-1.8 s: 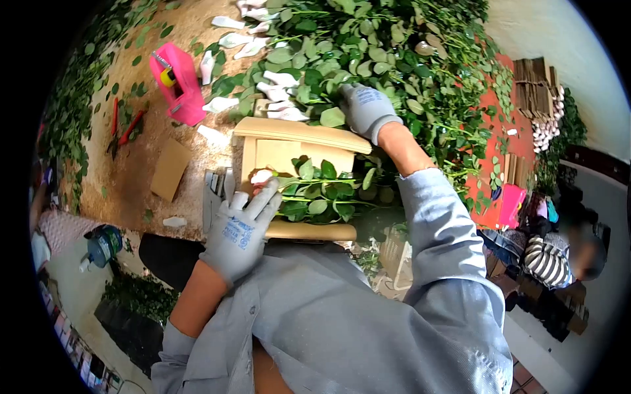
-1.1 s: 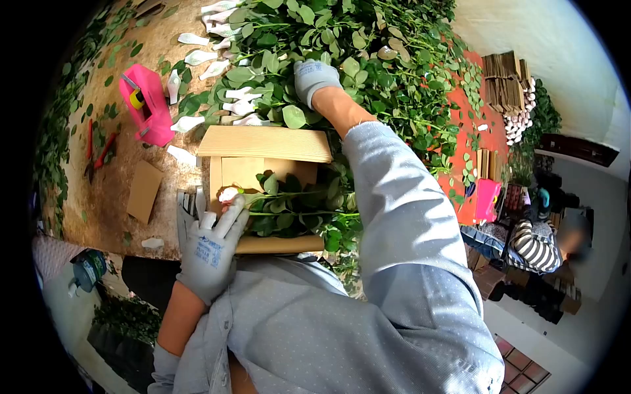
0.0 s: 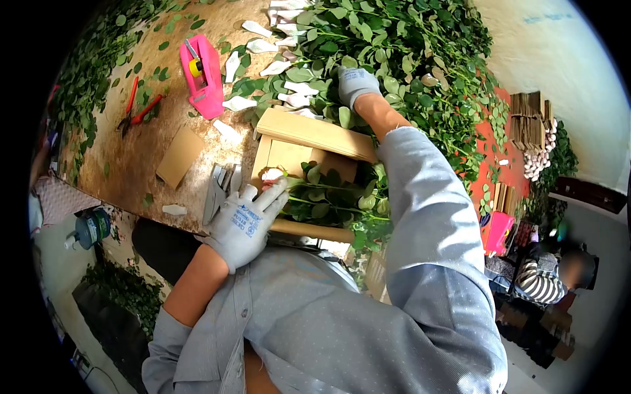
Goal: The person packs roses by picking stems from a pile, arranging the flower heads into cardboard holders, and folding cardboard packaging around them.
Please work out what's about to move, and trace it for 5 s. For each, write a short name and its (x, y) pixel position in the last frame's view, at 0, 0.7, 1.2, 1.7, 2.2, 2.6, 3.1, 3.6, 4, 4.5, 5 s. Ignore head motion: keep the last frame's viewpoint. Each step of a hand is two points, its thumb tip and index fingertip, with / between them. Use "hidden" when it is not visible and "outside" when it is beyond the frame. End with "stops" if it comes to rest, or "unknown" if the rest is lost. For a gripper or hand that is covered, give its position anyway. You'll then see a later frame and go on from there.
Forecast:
leafy rose stem: hidden hidden hidden hidden (402, 57) (476, 75) (602, 93) (408, 144) (344, 183) (335, 184) (331, 187)
leafy rose stem: hidden (379, 62) (371, 99) (391, 100) stops
white bud sleeve: hidden hidden hidden hidden (362, 10) (528, 26) (419, 56) (305, 120) (291, 155) (281, 155) (273, 160)
white bud sleeve: hidden (297, 71) (301, 77) (339, 58) stops
left hand: (258, 224)/(281, 198) (260, 226)/(281, 198) (260, 223)/(281, 197) (261, 220)/(280, 196) (263, 226)/(280, 196) (262, 229)/(281, 198) (263, 227)/(280, 197) (263, 226)/(279, 197) (263, 226)/(280, 197) (262, 228)/(282, 196) (272, 220)/(277, 180)
right hand: (344, 79)/(342, 75) (384, 42)/(384, 39) (370, 93)/(372, 90) (340, 76)/(339, 67) (396, 59)/(394, 51) (468, 66)/(469, 66) unknown

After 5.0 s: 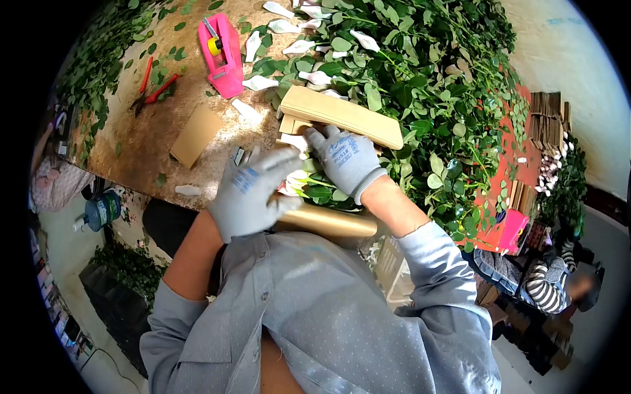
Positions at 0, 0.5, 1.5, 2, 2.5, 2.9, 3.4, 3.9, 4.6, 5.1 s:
leafy rose stem: (414, 81) (414, 81) (414, 81) (414, 81) (414, 81) (414, 81) (414, 81) (414, 81) (412, 108) (419, 111)
white bud sleeve: (294, 142) (301, 145) (261, 129) stops
white bud sleeve: (365, 40) (365, 40) (365, 40) (365, 40) (365, 40) (365, 40) (365, 40) (365, 40) (367, 55) (370, 55)
left hand: (293, 203)/(301, 161) (276, 147)/(283, 137) (294, 220)/(304, 181) (281, 212)/(301, 177) (281, 204)/(308, 167) (285, 210)/(308, 169) (284, 209)/(309, 166) (281, 206)/(314, 166) (283, 210)/(315, 166) (292, 208)/(313, 165)
right hand: (324, 149)/(313, 132) (325, 148)/(314, 130) (322, 156)/(316, 137) (321, 156)/(313, 137) (317, 154)/(309, 138) (321, 162)/(315, 138) (425, 92)/(428, 85) (415, 109)/(414, 104) (413, 111)/(412, 107) (424, 109)/(422, 103)

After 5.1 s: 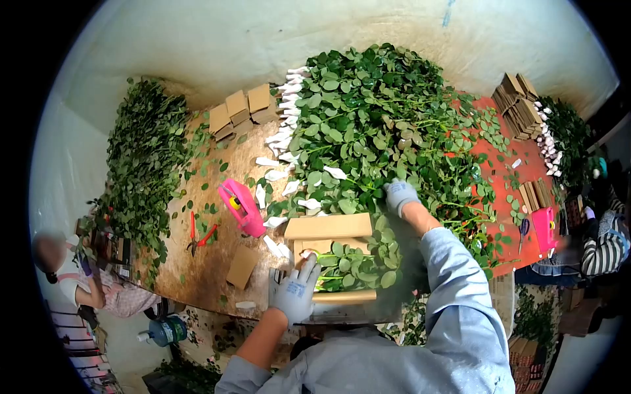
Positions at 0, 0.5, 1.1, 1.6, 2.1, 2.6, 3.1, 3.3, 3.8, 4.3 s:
leafy rose stem: (393, 192) (376, 180) (384, 241) (368, 253) (364, 252) (356, 255) hidden hidden hidden hidden
corrugated cardboard wrap: (331, 256) (331, 259) (330, 257) (330, 258) (329, 269) stops
white bud sleeve: (335, 172) (262, 196) (317, 242) (311, 241) (308, 241) (296, 243) (250, 254) (247, 260) (238, 275) (238, 275)
left hand: (312, 297)/(317, 266) (310, 297)/(314, 268) (308, 295)/(313, 266) (315, 298)/(314, 270) (296, 255)/(298, 243) (296, 257)/(294, 249) (242, 260)/(240, 258) (272, 273)/(268, 262) (312, 271)/(315, 252) (312, 274)/(316, 252)
right hand: (391, 190)/(390, 186) (375, 204)/(359, 184) (381, 249)/(385, 244) (324, 251)/(323, 238) (319, 251)/(319, 243) (319, 250)/(318, 244) (317, 249)/(318, 241) (319, 249)/(320, 242) (325, 254)/(325, 244) (386, 253)/(398, 235)

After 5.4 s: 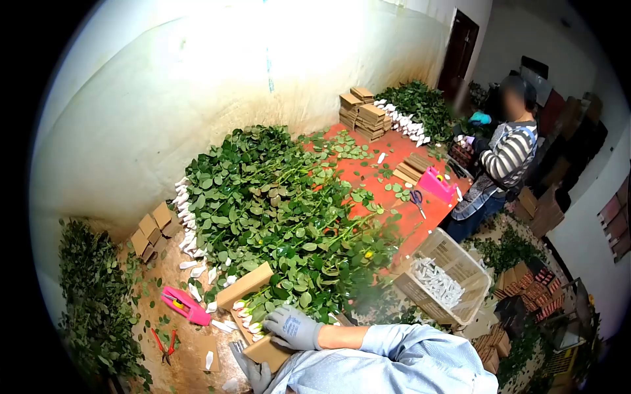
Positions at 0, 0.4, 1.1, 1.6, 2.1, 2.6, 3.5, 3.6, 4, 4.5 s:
corrugated cardboard wrap: (260, 320) (266, 327) (250, 329) (254, 311) stops
white bud sleeve: (231, 325) (231, 325) (231, 325) (231, 325) (231, 325) (228, 324) hidden hidden hidden (201, 358)
left hand: (262, 363)/(250, 350) (263, 367)/(254, 352) (271, 353)/(267, 342) (262, 323)/(258, 315) (264, 328)/(261, 324) (229, 323)/(218, 324) (253, 350)/(249, 348) (250, 349)/(248, 347) (212, 363)/(209, 357) (211, 367)/(205, 364)
right hand: (273, 338)/(269, 326) (280, 364)/(267, 343) (274, 316)/(268, 312) (251, 290)/(241, 281) (251, 313)/(239, 304) stops

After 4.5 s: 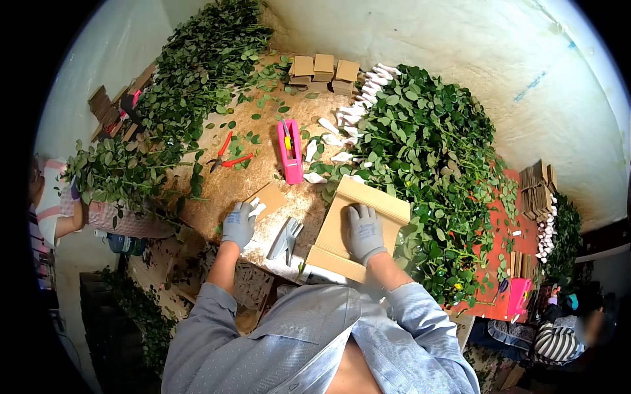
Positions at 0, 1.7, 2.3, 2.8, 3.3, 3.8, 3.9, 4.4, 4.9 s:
white bud sleeve: (254, 203) hidden (246, 244) (241, 251) hidden hidden hidden hidden hidden
white bud sleeve: (257, 210) hidden (248, 250) (244, 254) hidden hidden hidden hidden hidden

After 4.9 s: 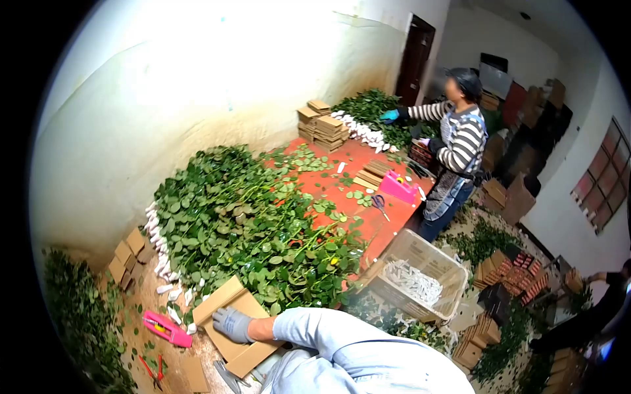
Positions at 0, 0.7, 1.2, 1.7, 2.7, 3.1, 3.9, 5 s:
small flat cardboard piece: (194, 374) (194, 374) (194, 374) (194, 374) (194, 374) (194, 374) (194, 369) (233, 335)
left hand: outside/(201, 393) (254, 374)/(243, 371) outside outside (206, 374)/(207, 370) (252, 362)/(234, 346) (204, 376)/(180, 369) (227, 344)/(227, 340)
right hand: (223, 331)/(219, 325) (223, 332)/(217, 326) (223, 332)/(215, 326) (225, 329)/(218, 325) (227, 331)/(216, 323) (229, 333)/(213, 323) (226, 331)/(215, 325) (224, 333)/(229, 336)

